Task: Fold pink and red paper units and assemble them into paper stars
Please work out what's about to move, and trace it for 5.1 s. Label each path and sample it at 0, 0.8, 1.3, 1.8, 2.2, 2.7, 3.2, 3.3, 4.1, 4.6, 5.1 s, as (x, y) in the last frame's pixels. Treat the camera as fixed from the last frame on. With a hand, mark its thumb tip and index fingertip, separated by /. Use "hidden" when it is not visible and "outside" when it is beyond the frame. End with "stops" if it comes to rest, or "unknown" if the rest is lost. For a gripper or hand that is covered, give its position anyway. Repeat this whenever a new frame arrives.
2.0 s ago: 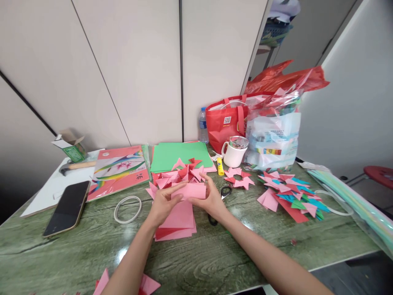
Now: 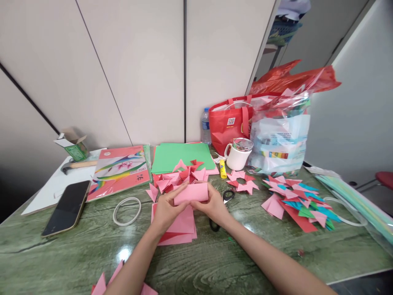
pink square paper sheet: (192, 193) (186, 185) (194, 197) (187, 189) (179, 190) (181, 196) (188, 192) (189, 192) (180, 200) stops
left hand: (190, 202)/(188, 183) (178, 192)/(179, 188) (185, 199)/(186, 199) (184, 193)/(182, 178) (184, 193)/(177, 174) (173, 185)/(173, 174) (180, 188)/(179, 176) (181, 189)/(181, 177) (177, 196)/(178, 183) (179, 192)/(182, 179) (184, 205)/(182, 184)
right hand: (192, 203)/(195, 185) (209, 181)/(204, 179) (203, 184)/(193, 193) (192, 203)/(190, 191) (193, 199)/(189, 194) (229, 187)/(224, 184) (186, 200)/(196, 196) (187, 200)/(196, 196) (189, 213)/(181, 204) (189, 203)/(189, 202) (185, 210)/(185, 207)

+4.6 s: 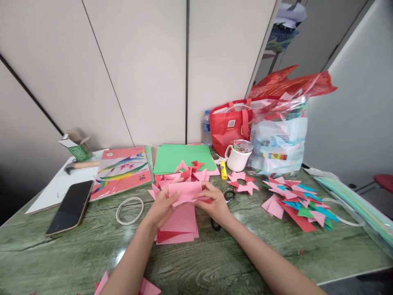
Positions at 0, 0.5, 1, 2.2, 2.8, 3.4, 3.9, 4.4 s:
pink square paper sheet: (185, 193) (183, 195) (190, 194) (190, 199) (190, 199) (191, 203) (192, 199) (194, 197)
left hand: (182, 190)/(184, 178) (187, 203)/(185, 183) (187, 200)/(187, 183) (187, 194)/(188, 188) (188, 195)/(189, 190) (189, 196)/(192, 191) (196, 205)/(192, 197) (191, 199)/(192, 195)
right hand: (192, 201)/(192, 200) (187, 208)/(187, 206) (195, 194)/(198, 186) (194, 196)/(194, 191) (194, 195)/(196, 192) (193, 196)/(192, 197) (196, 193)/(196, 195) (197, 191)/(198, 193)

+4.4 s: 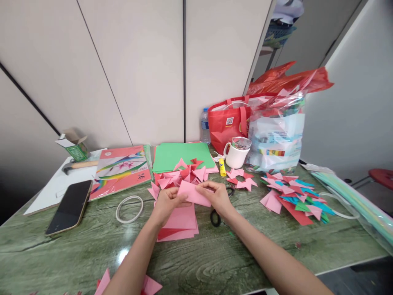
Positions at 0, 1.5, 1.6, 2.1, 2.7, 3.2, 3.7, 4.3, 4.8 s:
pink square paper sheet: (193, 194) (194, 189) (193, 189) (191, 186) (189, 185) (192, 188) (187, 186) (194, 180) (186, 188)
left hand: (190, 197)/(191, 192) (188, 194)/(191, 185) (187, 194)/(190, 185) (185, 192)/(186, 182) (183, 190)/(183, 180) (187, 192)/(187, 182) (182, 191)/(180, 175) (188, 190)/(189, 188) (186, 190)/(184, 189)
right hand: (196, 189)/(197, 191) (193, 196)/(194, 188) (193, 197)/(195, 188) (197, 190)/(201, 191) (198, 191)/(199, 189) (192, 196)/(195, 184) (202, 182)/(195, 179) (200, 185)/(199, 184) (187, 208)/(188, 185)

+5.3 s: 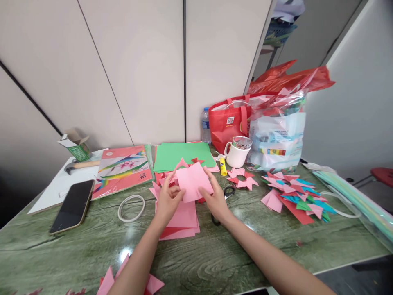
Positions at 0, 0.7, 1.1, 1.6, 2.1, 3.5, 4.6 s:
left hand: (187, 190)/(180, 172) (191, 200)/(194, 192) (192, 196)/(190, 184) (193, 194)/(188, 179) (190, 191)/(189, 187) (191, 191)/(188, 189) (189, 190)/(185, 187)
right hand: (200, 186)/(204, 168) (199, 188)/(195, 180) (196, 192)/(194, 179) (192, 195)/(197, 178) (193, 194)/(197, 180) (193, 194)/(192, 193) (195, 196)/(193, 190)

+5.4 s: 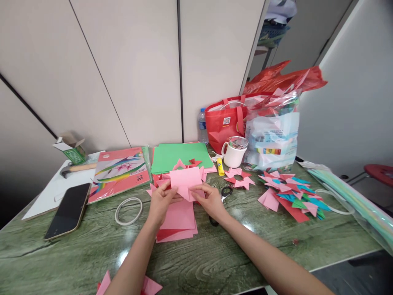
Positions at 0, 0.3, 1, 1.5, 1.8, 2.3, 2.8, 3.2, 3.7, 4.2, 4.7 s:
left hand: (180, 187)/(178, 178) (188, 193)/(188, 183) (185, 193)/(184, 181) (193, 198)/(189, 182) (191, 197)/(188, 183) (193, 198)/(191, 187) (193, 198)/(191, 188) (193, 198)/(192, 189) (190, 196)/(188, 188) stops
right hand: (193, 193)/(190, 190) (193, 193)/(189, 186) (189, 195)/(190, 189) (192, 192)/(196, 187) (194, 189)/(196, 186) (193, 190)/(193, 188) (192, 191)/(192, 188) (192, 191)/(192, 189) (195, 189)/(199, 175) (191, 194)/(200, 174) (192, 194)/(202, 170)

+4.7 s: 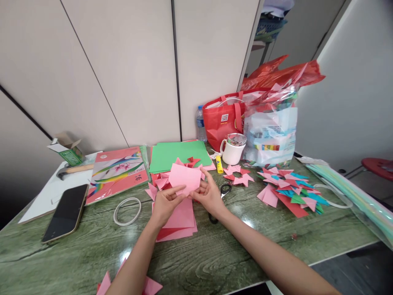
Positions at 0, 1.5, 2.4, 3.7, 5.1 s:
pink square paper sheet: (185, 178) (188, 190) (182, 189) (186, 184) (187, 183)
left hand: (188, 196)/(186, 186) (180, 191)/(177, 179) (178, 188)/(176, 176) (184, 192)/(181, 177) (184, 193)/(182, 180)
right hand: (191, 193)/(200, 169) (198, 193)/(190, 188) (185, 203)/(182, 198) (188, 194)/(192, 192) (188, 194)/(188, 192)

